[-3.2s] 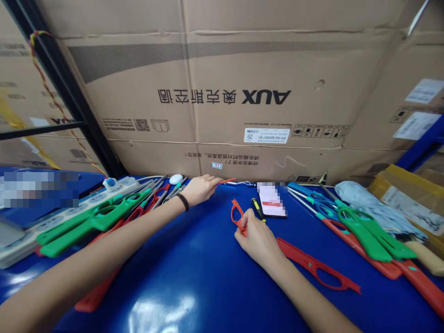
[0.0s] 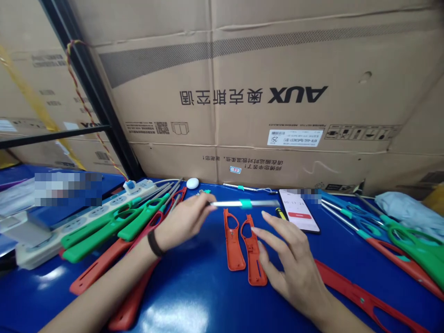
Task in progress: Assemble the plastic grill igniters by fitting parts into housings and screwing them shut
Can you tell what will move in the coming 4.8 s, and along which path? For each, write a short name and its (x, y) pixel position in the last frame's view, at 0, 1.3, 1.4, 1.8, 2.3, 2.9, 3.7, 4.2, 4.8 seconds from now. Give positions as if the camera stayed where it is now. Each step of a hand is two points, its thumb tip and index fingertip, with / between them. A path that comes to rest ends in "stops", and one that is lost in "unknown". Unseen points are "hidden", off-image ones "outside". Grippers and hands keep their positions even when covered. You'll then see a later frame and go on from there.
short red housing half, inner side up: (253, 252) (253, 252) (253, 252) (255, 251) (240, 250) (246, 265) (238, 257) (236, 253) (236, 253)
short red housing half, cover piece: (233, 241) (236, 236) (232, 232) (218, 219) stops
metal igniter tube with teal collar and wires: (244, 203) (299, 233) (301, 234) (302, 235) (290, 244) (292, 260) (296, 257) stops
left hand: (214, 207)/(215, 207) (256, 287)/(249, 240) (243, 271)/(240, 232) (271, 297)/(272, 261) (226, 265)/(216, 273) (245, 274)/(246, 260) (235, 272)/(235, 245) (239, 267)/(237, 244) (233, 248)/(241, 233)
right hand: (264, 244)/(255, 230) (284, 227)/(280, 217) (284, 227)/(280, 217) (285, 227)/(282, 218) (267, 239)/(270, 241) (275, 273)/(280, 252) (262, 247)/(259, 249) (261, 244)/(260, 247) (262, 244)/(261, 244)

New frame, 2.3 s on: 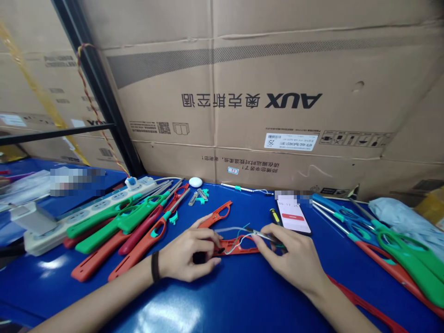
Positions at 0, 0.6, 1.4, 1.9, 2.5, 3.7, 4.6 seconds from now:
short red housing half, inner side up: (232, 247) (238, 262) (231, 254) (229, 250) stops
metal igniter tube with teal collar and wires: (279, 243) (281, 259) (285, 256) (287, 258) (286, 257) (288, 263) (291, 264)
left hand: (218, 261)/(209, 267) (236, 269)/(238, 257) (227, 268)/(228, 243) (231, 263)/(230, 241) (226, 245)/(234, 231) (229, 268)/(233, 240) (228, 260)/(233, 243)
right hand: (258, 237)/(261, 240) (265, 271)/(271, 251) (254, 245)/(251, 247) (252, 242)/(252, 245) (254, 242)/(253, 243) (253, 246)/(251, 249) (255, 247)/(252, 250)

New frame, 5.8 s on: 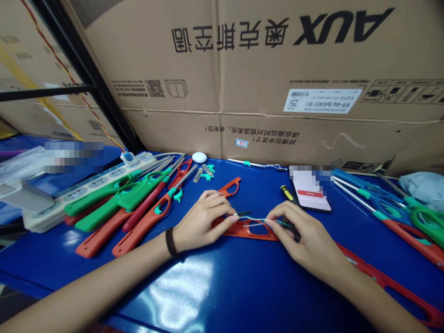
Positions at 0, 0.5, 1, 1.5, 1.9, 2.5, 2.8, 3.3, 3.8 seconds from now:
left hand: (235, 218)/(237, 220) (237, 224)/(238, 223) (236, 224)/(244, 221) (240, 239)/(248, 224) stops
right hand: (269, 221)/(269, 224) (268, 225)/(268, 228) (270, 230)/(271, 235) (269, 231)/(268, 236) (268, 234)/(263, 236) (265, 240)/(263, 238) (265, 238)/(265, 238) (267, 233)/(265, 236) (265, 233)/(264, 238)

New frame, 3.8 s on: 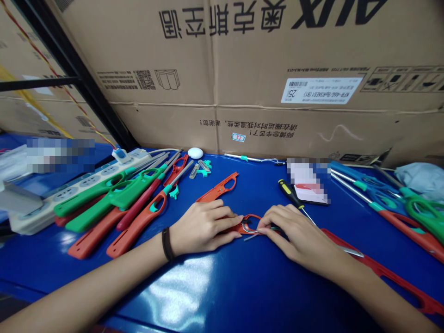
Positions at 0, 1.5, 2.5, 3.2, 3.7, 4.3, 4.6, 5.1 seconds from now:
metal igniter tube with teal collar and wires: (302, 237) (308, 232) (305, 227) (304, 234) (302, 234) (306, 232) (305, 236) (302, 238)
left hand: (239, 234)/(245, 221) (232, 227)/(243, 225) stops
right hand: (263, 228)/(262, 233) (283, 233)/(282, 230) (277, 230)/(275, 230) (281, 232)/(268, 233) (284, 233)/(268, 237) (284, 230)/(266, 229) (286, 234)/(270, 236) (282, 231)/(270, 235)

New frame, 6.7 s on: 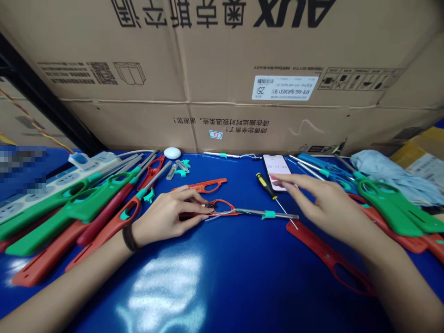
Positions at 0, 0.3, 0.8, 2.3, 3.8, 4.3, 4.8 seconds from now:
short red housing half, inner side up: (210, 208) (211, 207) (210, 208) (212, 213) (212, 215) (212, 219) (212, 220)
long red housing half: (326, 255) (326, 255) (355, 249) (359, 248) stops
left hand: (205, 216)/(215, 212) (205, 214)/(215, 212) (203, 214)/(215, 211) (207, 220)/(217, 216) (207, 220)/(217, 214) (227, 220)/(234, 213) (234, 227)/(239, 223)
right hand: (284, 190)/(267, 180) (286, 207)/(287, 203) (322, 217)/(318, 205) (261, 219)/(245, 221) (251, 218)/(243, 219) (252, 217)/(243, 220) (250, 221)/(244, 220)

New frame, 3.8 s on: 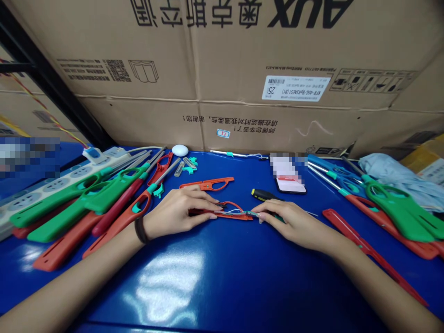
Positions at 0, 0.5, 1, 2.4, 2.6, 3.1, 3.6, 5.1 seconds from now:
metal igniter tube with teal collar and wires: (277, 217) (278, 217) (278, 219) (276, 230) (276, 230) (277, 232) (276, 230) (275, 226)
left hand: (215, 216)/(224, 211) (235, 216)/(242, 210) (242, 224)/(246, 220) (241, 230)/(247, 220) (241, 230)/(246, 220) (241, 229)/(247, 220) (241, 227)/(249, 219) (243, 229)/(249, 215)
right hand: (258, 215)/(249, 217) (259, 214)/(249, 218) (257, 219)/(251, 217) (256, 228)/(249, 227) (256, 227)/(251, 228) (260, 228)/(255, 230) (263, 226)/(258, 232) (259, 222)/(248, 223)

